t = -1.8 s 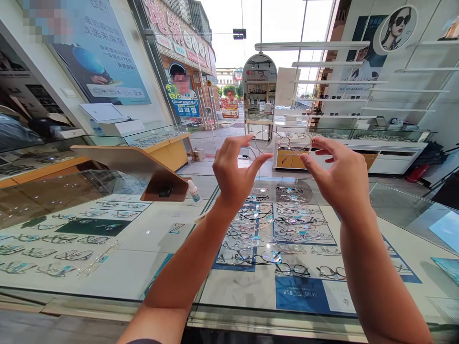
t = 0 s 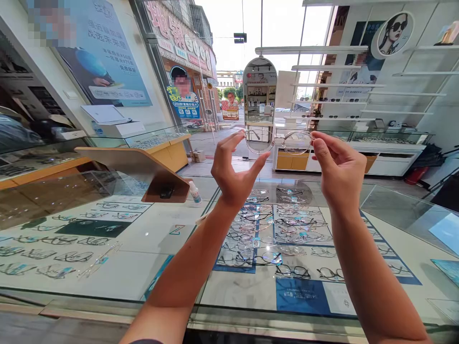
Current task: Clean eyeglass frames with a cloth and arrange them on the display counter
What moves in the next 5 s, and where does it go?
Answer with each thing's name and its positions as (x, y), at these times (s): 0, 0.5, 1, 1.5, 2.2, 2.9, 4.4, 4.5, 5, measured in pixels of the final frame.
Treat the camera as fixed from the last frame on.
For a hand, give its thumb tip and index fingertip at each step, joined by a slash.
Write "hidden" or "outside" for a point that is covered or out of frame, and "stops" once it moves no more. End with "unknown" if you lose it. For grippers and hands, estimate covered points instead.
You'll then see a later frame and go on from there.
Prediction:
thin metal-framed eyeglasses: (277, 138) (277, 140) (278, 145) (280, 146) (289, 157) (287, 160) (330, 217) (332, 220) (325, 249)
left hand: (268, 156)/(244, 136) (265, 156)/(244, 135) (268, 158)/(248, 138) (273, 159)/(253, 139) (284, 171)/(278, 151) (287, 175)/(279, 148) (332, 226)/(322, 228) (330, 233)/(321, 236) (315, 252)/(314, 252)
right hand: (316, 142)/(309, 132) (310, 144)/(306, 140) (313, 145)/(305, 143) (319, 146)/(310, 137) (300, 162)/(295, 164) (298, 166)/(299, 171) (350, 209)/(360, 224) (353, 205)/(368, 223) (340, 210)/(354, 224)

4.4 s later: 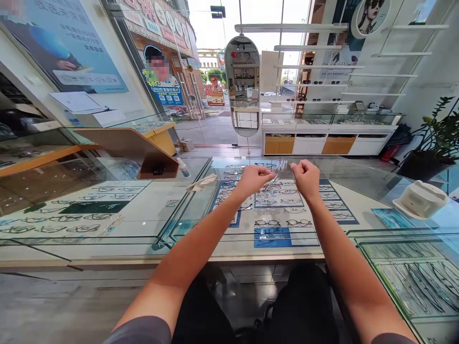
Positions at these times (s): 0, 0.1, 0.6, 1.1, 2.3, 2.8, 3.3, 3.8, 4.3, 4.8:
thin metal-framed eyeglasses: (279, 172) (280, 174) (282, 199) (276, 197) (254, 170) (241, 168) (241, 169) (243, 168) (244, 168) (247, 167)
left hand: (278, 176)/(274, 181) (278, 182)/(274, 186) (274, 201)/(274, 202) (271, 202)/(269, 203) (253, 169)/(252, 172) (238, 165)/(239, 167) (239, 165)/(240, 168) (240, 166)/(241, 169) (243, 168)/(243, 171) (244, 170)/(245, 171)
right hand: (293, 166)/(298, 175) (298, 165)/(306, 176) (297, 174)/(305, 182) unknown

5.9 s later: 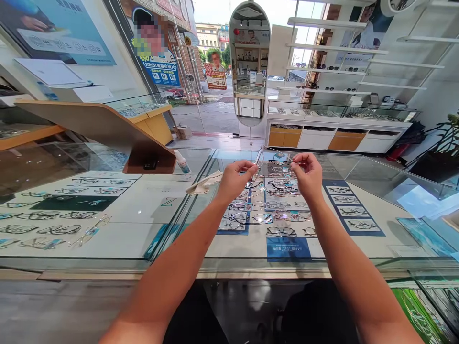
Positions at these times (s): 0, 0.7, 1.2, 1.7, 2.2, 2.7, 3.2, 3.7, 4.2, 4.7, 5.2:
left hand: (260, 167)/(257, 171) (270, 170)/(266, 173) (272, 173)/(269, 176) (274, 174)/(268, 177) (273, 175)/(269, 177) (273, 175)/(269, 177) (266, 168)/(262, 171) (263, 165)/(259, 168) (261, 165)/(258, 167) (269, 172)/(266, 175) (273, 176)/(270, 179)
right hand: (291, 167)/(296, 163) (281, 187)/(286, 173) (276, 179)/(287, 172) (274, 181)/(284, 175) (273, 183)/(282, 176) (273, 182)/(284, 176) (275, 180)/(287, 174) (276, 180)/(287, 173) (272, 186)/(283, 180) (274, 188)/(272, 185) (272, 193)/(270, 188)

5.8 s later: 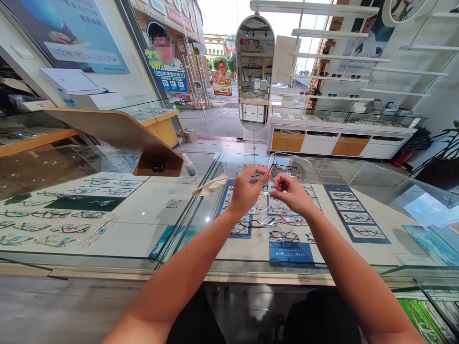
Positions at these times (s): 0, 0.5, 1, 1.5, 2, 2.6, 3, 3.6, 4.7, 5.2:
thin metal-framed eyeglasses: (273, 175) (275, 175) (275, 176) (272, 172) (282, 170) (280, 170) (281, 166) (271, 177) (279, 171) (278, 167)
small white spray bottle: (189, 165) (189, 165) (189, 165) (189, 165) (189, 165) (190, 166) (223, 162) (253, 178) (260, 181) (203, 158)
left hand: (272, 174)/(269, 176) (275, 176)/(271, 179) (276, 178)/(272, 181) (274, 178)/(271, 180) (209, 161)/(195, 151) (196, 171)/(191, 165) (226, 153)/(228, 163) (254, 160)/(256, 184) (272, 177)/(257, 194) (211, 159)/(210, 159)
right hand: (274, 194)/(277, 188) (282, 192)/(280, 187) (278, 192)/(278, 184) (265, 187)/(266, 183) (275, 180)/(271, 176) (278, 177)/(272, 178) (278, 176)/(272, 178) (269, 181)/(263, 190) (280, 171)/(272, 176) (283, 170)/(275, 175)

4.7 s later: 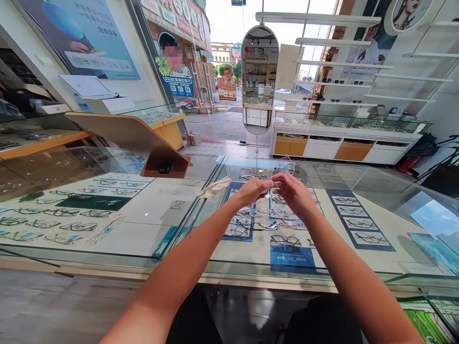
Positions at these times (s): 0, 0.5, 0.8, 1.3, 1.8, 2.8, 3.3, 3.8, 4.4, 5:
thin metal-framed eyeglasses: (281, 175) (280, 170) (280, 170) (280, 169) (281, 169) (277, 173) (278, 172) (280, 173) (289, 170) (279, 175)
small white spray bottle: (263, 183) (208, 160) (201, 169) (194, 169) stops
beige cleaning cloth: (214, 188) (214, 188) (214, 188) (214, 188) (225, 182) (252, 175) (264, 184) (263, 186) (270, 195) (263, 177)
left hand: (274, 181)/(260, 197) (215, 162)/(215, 162) (207, 173)/(204, 170) (206, 165)/(195, 154) (227, 183)/(227, 177) (249, 158)/(244, 162) (269, 171)/(262, 176) (269, 172)/(263, 177) (275, 179)/(270, 183) (258, 162)/(252, 166)
right hand: (282, 175)/(275, 180) (285, 173)/(277, 178) (285, 175)/(276, 179) (284, 175)/(277, 179) (286, 174)/(277, 179) (284, 175)/(275, 182) (281, 177)/(274, 183) (280, 177)/(273, 183) (290, 170)/(283, 173) (282, 178)/(274, 185)

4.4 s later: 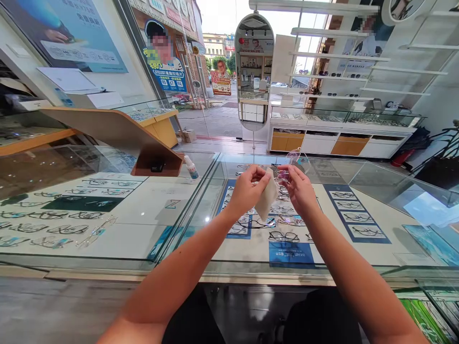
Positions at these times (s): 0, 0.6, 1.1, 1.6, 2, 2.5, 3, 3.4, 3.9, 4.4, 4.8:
thin metal-framed eyeglasses: (287, 166) (276, 171) (272, 175) (270, 177) (271, 178) stops
beige cleaning cloth: (267, 193) (260, 174) (264, 173) (263, 177) (263, 178) (264, 178) (264, 176) (262, 179) stops
left hand: (272, 176)/(267, 180) (254, 159)/(248, 163) (264, 165)/(257, 169) (268, 171)/(261, 162) (268, 176)/(264, 167) (271, 176)/(269, 171) (270, 173)/(272, 174) (277, 178)/(268, 176) (277, 178)/(273, 178) (276, 180)/(270, 179) (277, 180)/(267, 178)
right hand: (287, 167)/(280, 169) (279, 174)/(271, 182) (273, 178)/(267, 188) (271, 181)/(267, 195) (270, 184)/(266, 198) stops

